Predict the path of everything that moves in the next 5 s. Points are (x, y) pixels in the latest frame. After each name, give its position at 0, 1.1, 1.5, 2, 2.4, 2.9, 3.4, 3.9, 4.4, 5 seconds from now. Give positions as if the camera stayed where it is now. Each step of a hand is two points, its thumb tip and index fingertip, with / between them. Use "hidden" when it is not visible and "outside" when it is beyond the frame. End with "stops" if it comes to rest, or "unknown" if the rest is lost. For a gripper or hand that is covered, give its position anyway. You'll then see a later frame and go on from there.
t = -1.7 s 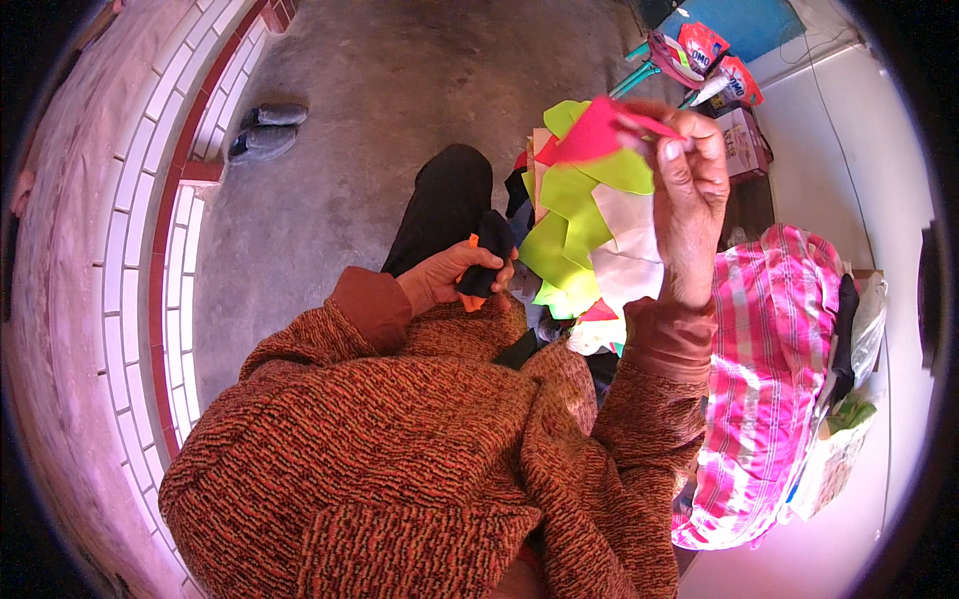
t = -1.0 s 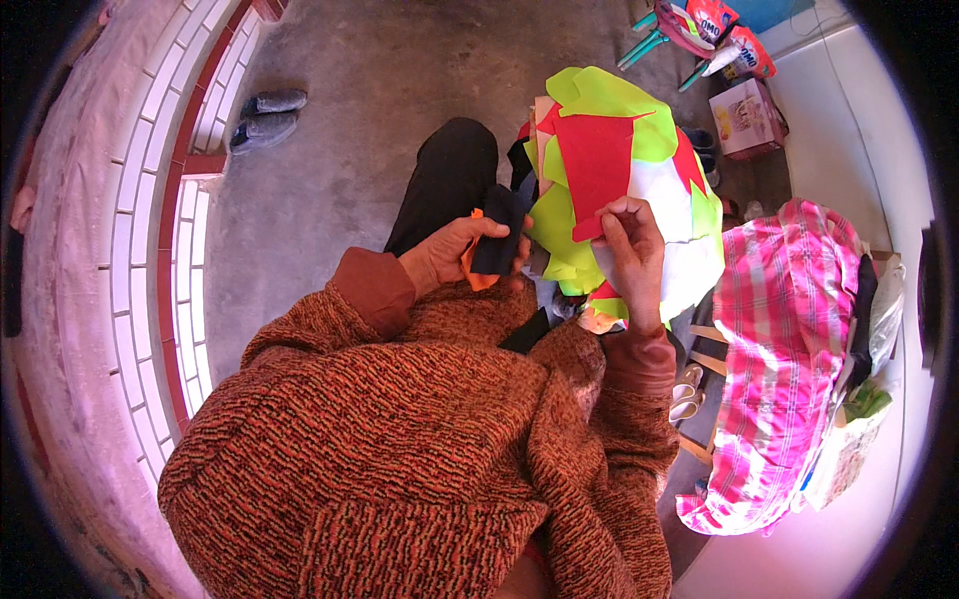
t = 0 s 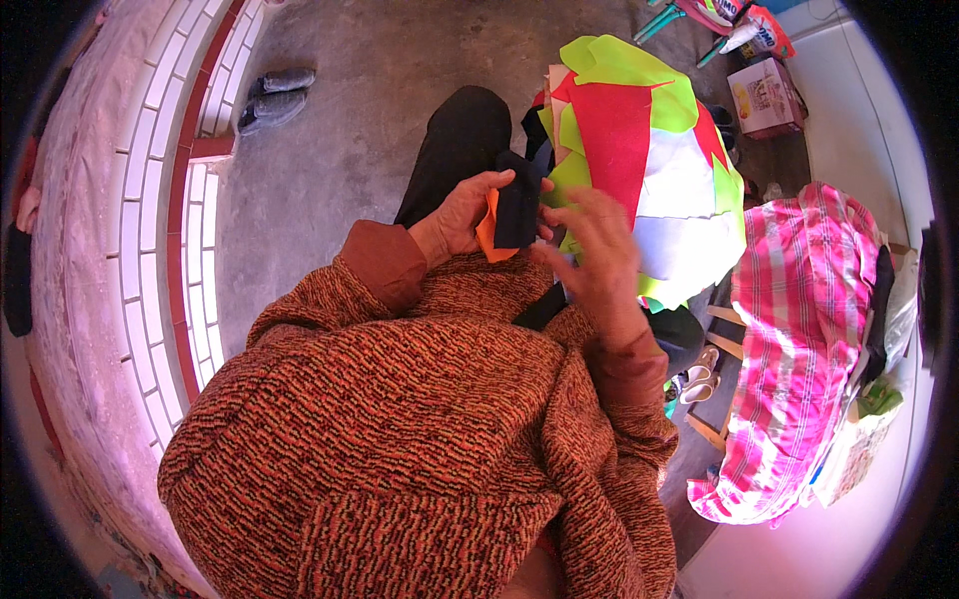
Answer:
navy fabric triangle: (517, 202) (551, 204) (570, 213) (678, 170) (662, 140) stops
orange fabric triangle: (489, 232) (498, 261) (487, 264) (486, 262) (487, 262) (490, 260) (501, 243) (592, 227) (683, 155) (680, 149)
left hand: (506, 170)/(544, 184) (526, 223)/(550, 199) (524, 213)/(548, 202) (524, 216)/(546, 211) (526, 214)/(547, 210) (522, 179)/(551, 209) (521, 177)/(550, 208) (526, 189)/(552, 213) stops
right hand: (550, 239)/(563, 210) (583, 218)/(585, 203) (610, 219)/(616, 196) (726, 179)/(730, 150) (720, 166)/(728, 153) (498, 297)/(504, 241) (515, 260)/(520, 243) (626, 231)/(607, 231) (741, 200)/(735, 185) (689, 177)/(699, 171)

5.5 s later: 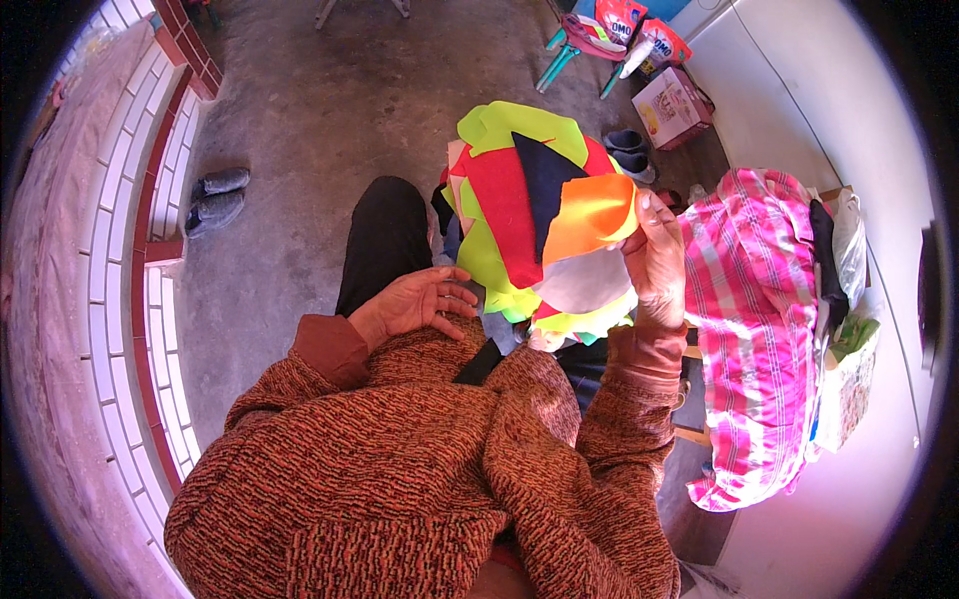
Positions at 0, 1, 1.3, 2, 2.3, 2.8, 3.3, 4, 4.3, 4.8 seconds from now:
left hand: (443, 267)/(467, 278) (444, 267)/(468, 279) (443, 267)/(466, 279) (448, 277)/(466, 288) (529, 249)/(537, 238) (572, 187)/(576, 159) (571, 183)/(575, 154) (572, 180)/(576, 157) (568, 179)/(569, 152) (572, 177)/(560, 145)
right hand: (647, 194)/(624, 193) (632, 228)/(634, 209) (625, 233)/(635, 214) (562, 243)/(594, 208) (559, 245)/(594, 209) (550, 244)/(585, 210) (656, 311)/(675, 299) (565, 414)/(564, 411) (589, 413)/(590, 420) (594, 412)/(594, 414)

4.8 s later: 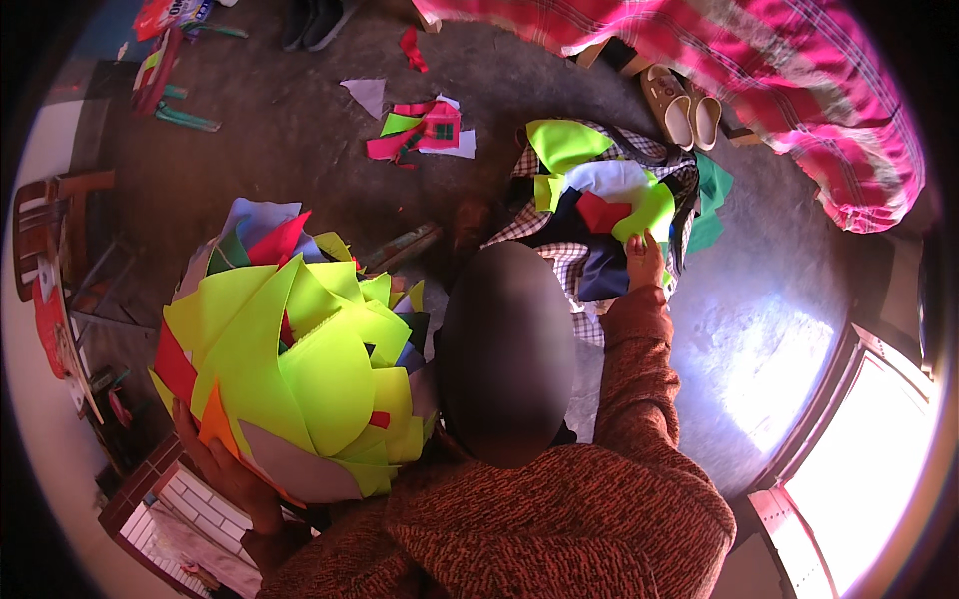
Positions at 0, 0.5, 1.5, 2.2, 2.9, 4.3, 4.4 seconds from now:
bunch of green and white fabric scraps: (629, 198) (598, 226) (592, 190) (551, 174) (552, 158) (707, 274) (725, 279)
left hand: (202, 439)/(179, 403) (203, 439)/(179, 402) (203, 450)/(179, 412) (202, 453)/(178, 412) (208, 457)/(180, 416) (214, 419)/(188, 391) (213, 410)/(186, 385)
right hand: (639, 234)/(644, 231) (559, 290)/(563, 274) (610, 213)/(606, 173) (586, 216)/(578, 202) (581, 170)/(575, 155) (731, 227)/(729, 201) (765, 229)/(763, 197)

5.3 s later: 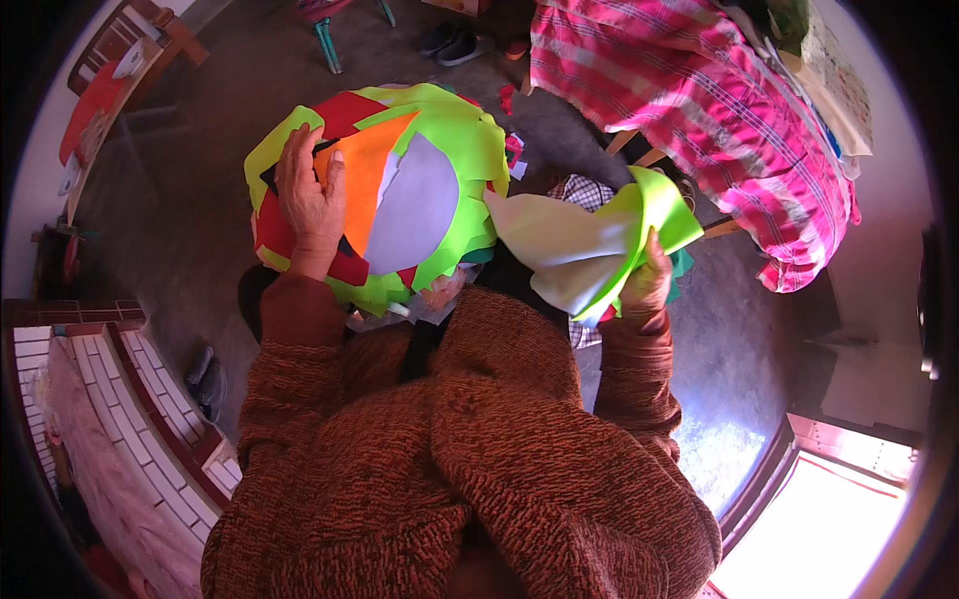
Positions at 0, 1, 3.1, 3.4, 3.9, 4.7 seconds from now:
bunch of green and white fabric scraps: (599, 244) (543, 235) (542, 251) (533, 250) (531, 251) (533, 239)
neon green fabric piece: (664, 214) (503, 269) (355, 111) (353, 112) (326, 128) (326, 128)
left hand: (339, 155)/(321, 128) (478, 269)/(489, 247) (343, 117)/(329, 96) (347, 123)/(337, 107) (463, 188)/(458, 159) (511, 244)/(493, 235)
right hand: (654, 231)/(630, 209) (572, 278)/(521, 241) (550, 250)/(540, 235) (543, 249)/(538, 230) (537, 253)/(539, 227) (489, 280)/(510, 252)

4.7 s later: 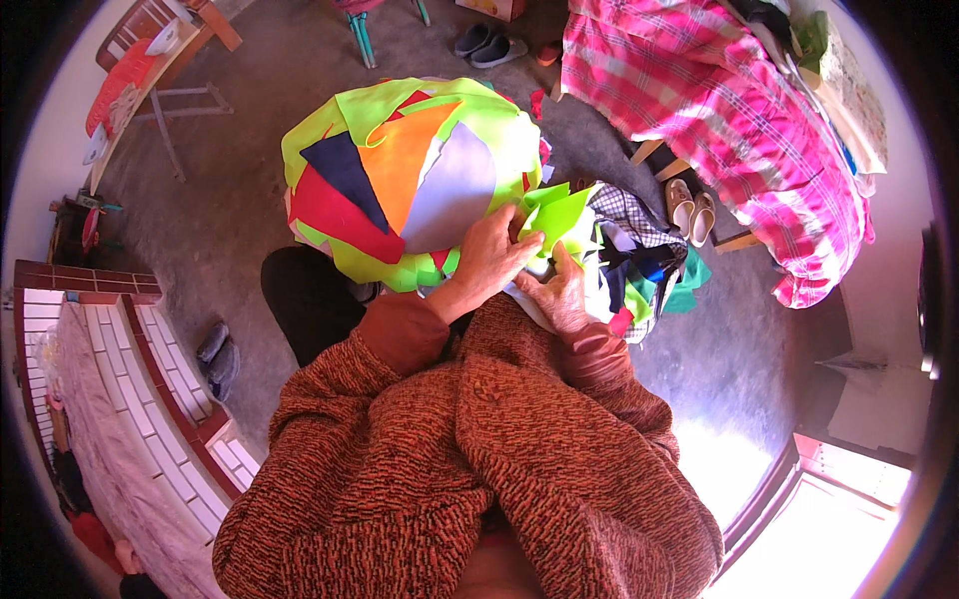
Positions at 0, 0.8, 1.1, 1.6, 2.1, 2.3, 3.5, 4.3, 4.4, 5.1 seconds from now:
bunch of green and white fabric scraps: (560, 232) (563, 243) (564, 240) (565, 244) (543, 258) (532, 251) (530, 245) (537, 238) stops
neon green fabric piece: hidden hidden hidden (530, 221) (524, 191) (486, 147) (458, 110) (437, 110) stops
left hand: (539, 235)/(522, 226) (543, 251)/(525, 237) (554, 248)/(536, 223) (551, 266)/(539, 248) (504, 191)/(503, 197) (459, 125)/(465, 127) (429, 125)/(415, 98) (510, 258)/(499, 234) (511, 263)/(500, 235) (518, 261)/(511, 247)
right hand: (516, 269)/(537, 244) (545, 262)/(548, 236) (522, 272)/(530, 243) (512, 279)/(521, 253) (510, 277)/(523, 257) (509, 274)/(523, 258) (511, 270)/(523, 261) (524, 257)/(526, 254) stops

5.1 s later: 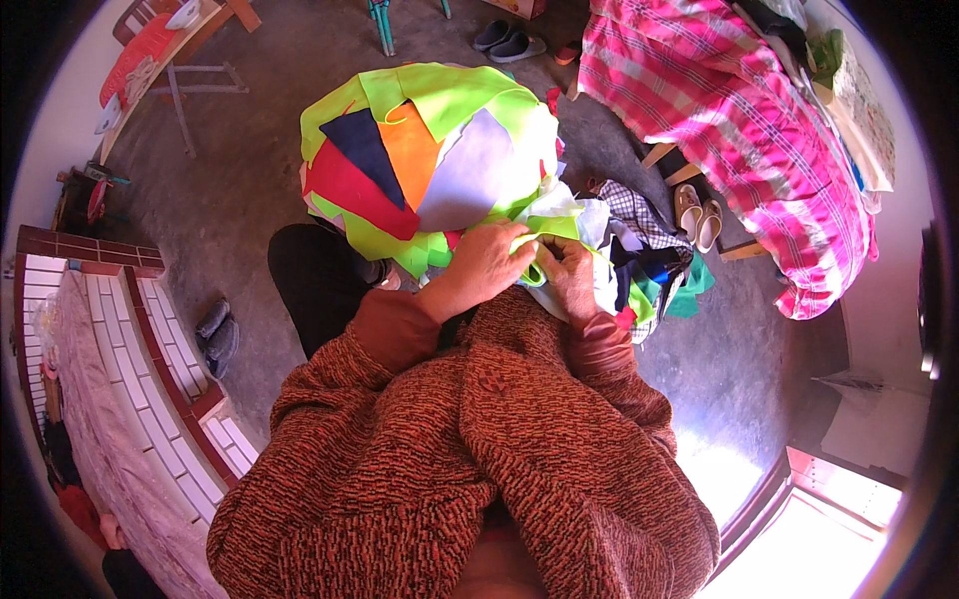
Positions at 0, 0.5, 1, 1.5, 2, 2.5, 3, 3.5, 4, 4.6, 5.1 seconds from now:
bunch of green and white fabric scraps: (554, 228) (553, 232) (555, 230) (563, 250) (565, 244) (555, 240) (552, 239) (555, 241) (554, 243) (552, 246) (567, 246)
large neon green fabric piece: hidden (534, 247) (544, 229) (540, 238) (485, 203) (472, 117) (491, 141) (478, 135) (471, 130) (480, 135) (464, 131)
left hand: (530, 247)/(524, 233) (525, 228)/(530, 237) (525, 228)/(525, 237) (522, 222)/(519, 223) (447, 170)/(456, 157) (404, 67)/(421, 51) (432, 103)/(422, 93) (413, 115)/(385, 66) (391, 129)/(387, 84) (460, 152)/(456, 118) (571, 256)/(568, 229)
right hand: (535, 245)/(534, 242) (535, 255)/(538, 236) (536, 250)/(536, 241) (576, 234)/(551, 223) (596, 233)/(578, 221) (591, 235)/(578, 227) (590, 234)/(577, 225) (589, 233)/(578, 223) (588, 235)/(577, 224) (594, 231)/(575, 223) (600, 230)/(573, 224)

